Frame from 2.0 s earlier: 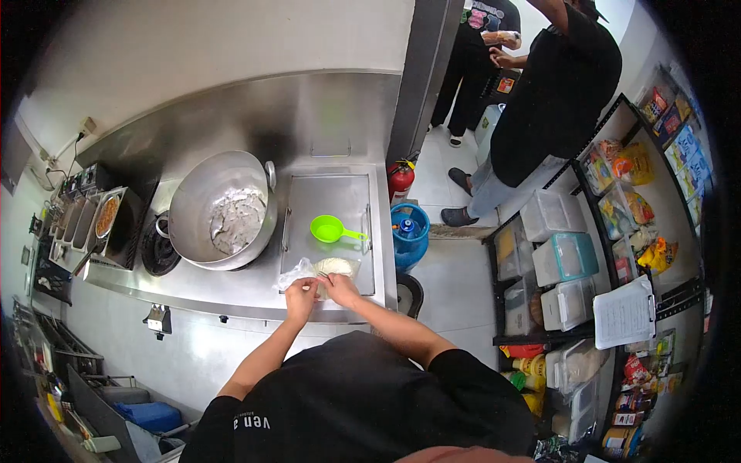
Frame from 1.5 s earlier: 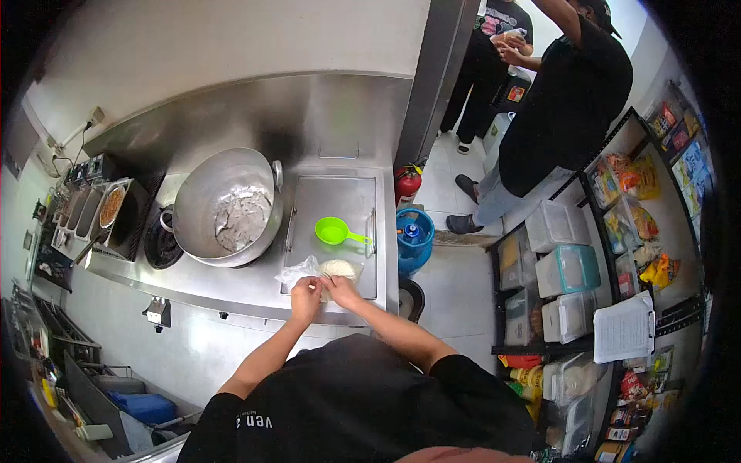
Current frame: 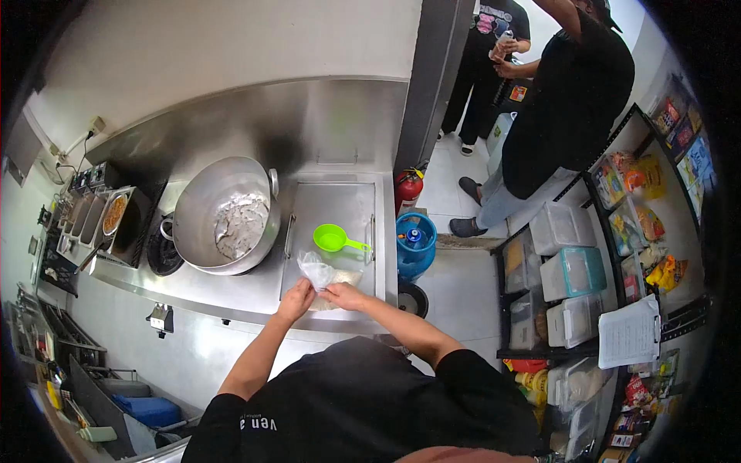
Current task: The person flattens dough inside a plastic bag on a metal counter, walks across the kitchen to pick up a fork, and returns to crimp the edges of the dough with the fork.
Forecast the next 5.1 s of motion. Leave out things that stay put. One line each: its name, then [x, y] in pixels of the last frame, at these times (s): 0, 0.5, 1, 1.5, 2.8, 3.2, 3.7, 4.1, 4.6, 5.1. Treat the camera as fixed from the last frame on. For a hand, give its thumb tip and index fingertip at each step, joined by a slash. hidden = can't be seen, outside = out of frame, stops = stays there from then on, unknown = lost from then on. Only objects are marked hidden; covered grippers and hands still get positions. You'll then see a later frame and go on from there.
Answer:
clear plastic bag of dough: [329, 281] [327, 281] [324, 289] [324, 283] [324, 281] [323, 281] [316, 296] [319, 288] [322, 285] [323, 282]
right hand: [320, 295]/[327, 298] [321, 292]/[327, 298] [341, 284]/[341, 282] [330, 291]/[334, 294] [319, 287]/[334, 293] [319, 288]/[333, 293] [319, 276]/[322, 280] [331, 290]/[334, 295] stops

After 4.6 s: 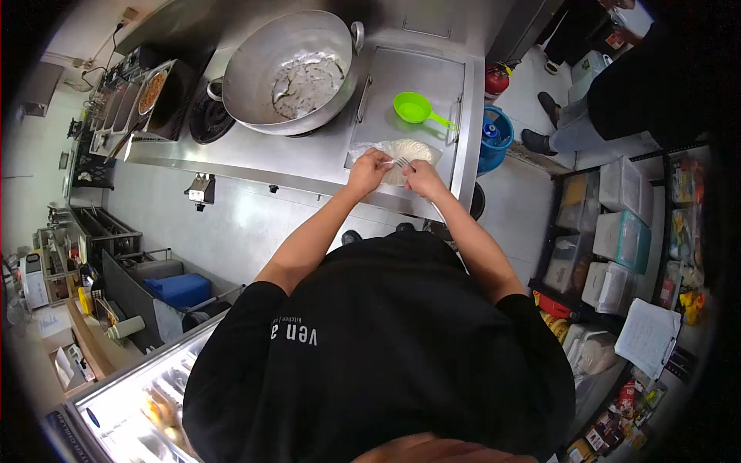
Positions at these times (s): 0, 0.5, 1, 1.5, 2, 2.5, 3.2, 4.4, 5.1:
metal fork: [406, 167] [405, 165] [404, 163] hidden hidden hidden hidden [416, 152] [405, 162]
right hand: [403, 166]/[405, 173] [403, 165]/[406, 172] [403, 167]/[406, 173] [393, 158]/[407, 172] [396, 157]/[408, 169] [396, 158]/[408, 167] [396, 155]/[407, 165] [415, 158]/[419, 161] [409, 163]/[409, 165]

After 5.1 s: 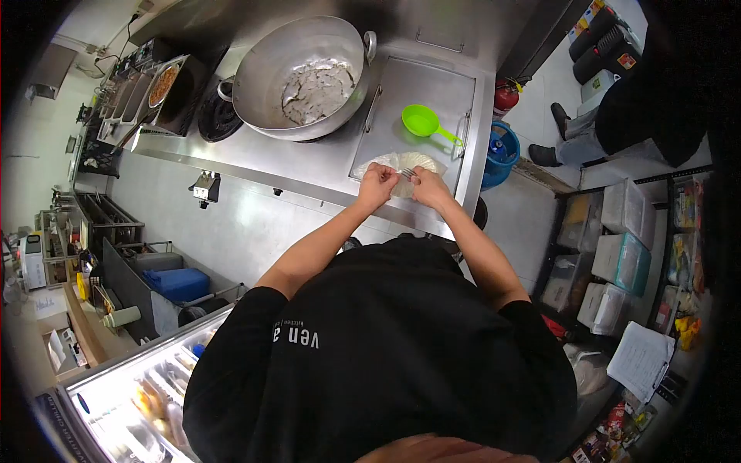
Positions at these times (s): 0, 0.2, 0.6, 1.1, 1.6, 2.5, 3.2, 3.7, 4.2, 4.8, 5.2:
clear plastic bag of dough: [404, 167] [404, 166] [403, 165] [406, 165] [403, 165] [404, 168] [403, 167] [402, 167] [388, 176] [389, 168] [387, 168]
right hand: [414, 177]/[413, 178] [413, 176]/[413, 178] [401, 170]/[412, 180] [402, 171]/[412, 180] [402, 173]/[413, 180] [412, 178]/[415, 183] [399, 174]/[412, 185] stops

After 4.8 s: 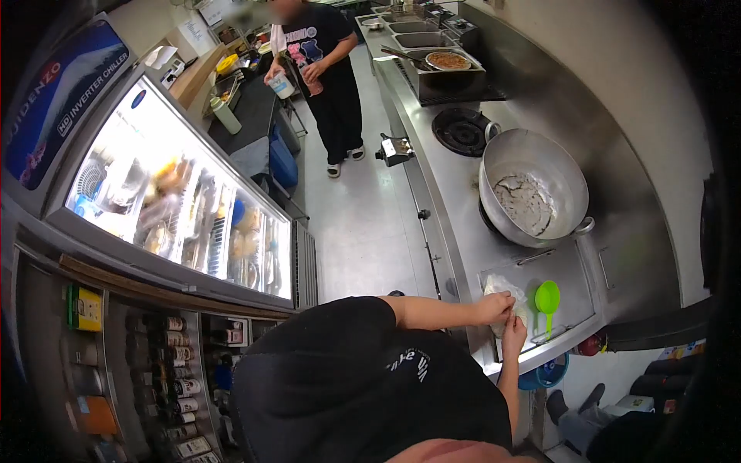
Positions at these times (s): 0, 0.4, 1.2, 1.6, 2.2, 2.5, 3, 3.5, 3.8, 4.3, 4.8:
right hand: [512, 313]/[507, 324] [512, 313]/[508, 324] [509, 312]/[506, 318] [509, 315]/[508, 324] [512, 325]/[511, 325] [509, 321]/[507, 325] [508, 312]/[505, 325] [512, 318]/[506, 325] [519, 327]/[516, 328] [508, 323]/[505, 325] [512, 312]/[506, 325]

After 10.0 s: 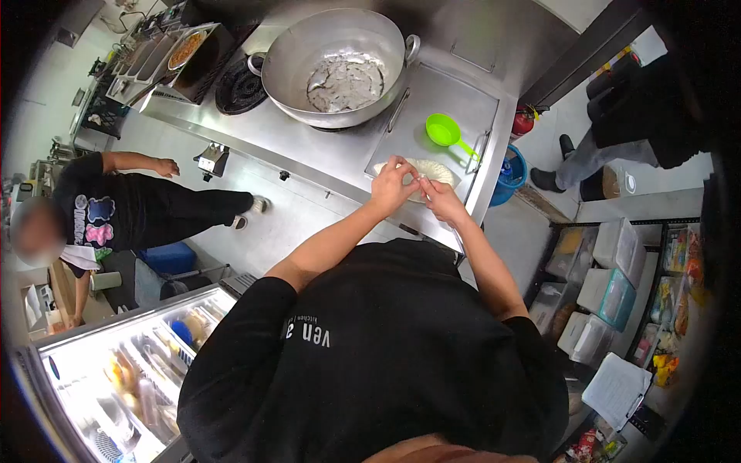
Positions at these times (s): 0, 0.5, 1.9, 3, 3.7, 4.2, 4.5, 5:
clear plastic bag of dough: [421, 172] [424, 179] [412, 174] stops
right hand: [423, 178]/[423, 195] [446, 178]/[448, 185] [424, 178]/[432, 187] [430, 177]/[441, 185] [426, 173]/[433, 188] [431, 170]/[434, 189] [432, 178]/[438, 184] [426, 179]/[434, 189]

